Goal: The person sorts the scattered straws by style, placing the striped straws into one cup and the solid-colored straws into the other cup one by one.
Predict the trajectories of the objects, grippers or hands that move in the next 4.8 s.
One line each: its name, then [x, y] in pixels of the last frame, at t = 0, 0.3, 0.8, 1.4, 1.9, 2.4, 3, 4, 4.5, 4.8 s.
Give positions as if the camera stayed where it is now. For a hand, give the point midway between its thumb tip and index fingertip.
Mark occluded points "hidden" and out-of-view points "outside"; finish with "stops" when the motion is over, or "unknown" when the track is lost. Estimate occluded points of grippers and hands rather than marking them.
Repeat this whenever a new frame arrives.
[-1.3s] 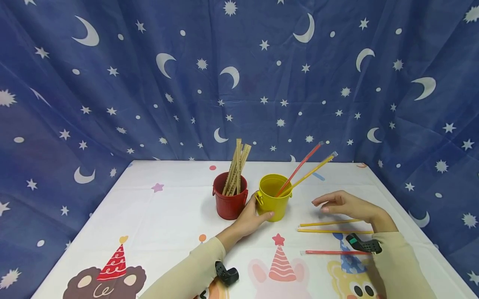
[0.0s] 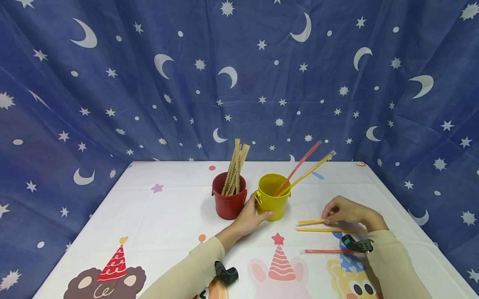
wrapped yellow straw: [337, 219] [335, 217] [331, 214] [328, 208] [322, 201] [321, 187] [333, 173] [337, 167] [316, 173] [311, 174]
right hand: [322, 222] [321, 218] [319, 213] [318, 207] [318, 200] [319, 185] [334, 169] [343, 163] [320, 170] [311, 174]

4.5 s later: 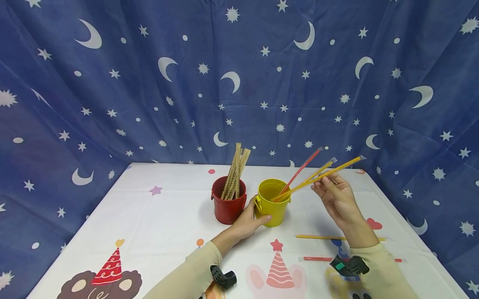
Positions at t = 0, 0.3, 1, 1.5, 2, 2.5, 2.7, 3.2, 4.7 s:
wrapped yellow straw: [317, 179] [312, 180] [302, 185] stops
wrapped yellow straw: [340, 238] [340, 238] [340, 238] [340, 238] [340, 238] [340, 238] [340, 238] [340, 238] [328, 232]
right hand: [321, 176] [312, 180] [300, 187] [300, 188] [302, 190] [306, 192] [307, 192] [318, 221] [318, 231]

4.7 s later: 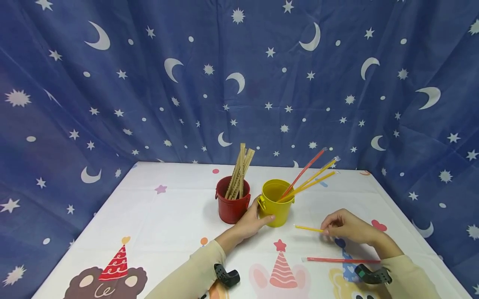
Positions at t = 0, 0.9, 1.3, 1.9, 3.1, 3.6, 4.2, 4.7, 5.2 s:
wrapped yellow straw: [332, 233] [325, 202] [324, 183] [331, 173] [329, 169] [316, 174] [306, 178] [299, 176] [299, 176]
right hand: [322, 231] [321, 199] [323, 181] [338, 165] [341, 161] [324, 165] [308, 176] [308, 184] [304, 191]

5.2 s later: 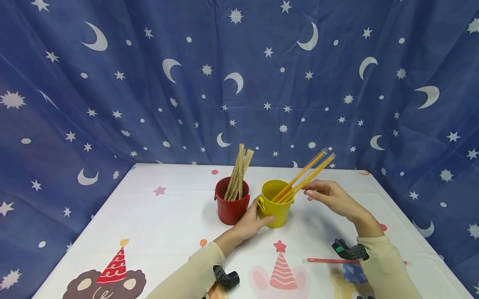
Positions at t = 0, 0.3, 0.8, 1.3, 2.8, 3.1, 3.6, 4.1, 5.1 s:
wrapped red straw: [356, 262] [356, 262] [356, 262] [356, 262] [348, 251] [342, 245] [331, 235] [324, 224] [306, 182]
right hand: [304, 191] [303, 192] [311, 210] [325, 233] [339, 250] [334, 243] [326, 234] [318, 222] [304, 184]

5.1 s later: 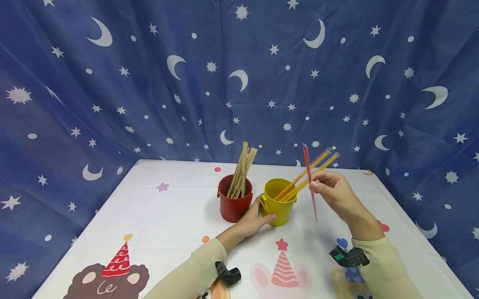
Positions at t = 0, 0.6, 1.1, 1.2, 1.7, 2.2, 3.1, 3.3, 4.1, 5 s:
wrapped red straw: [311, 182] [327, 166] [334, 159] [328, 163] [316, 168] [310, 172] [306, 174] stops
right hand: [308, 184] [323, 163] [334, 158] [329, 158] [318, 163] [311, 168] [305, 173] stops

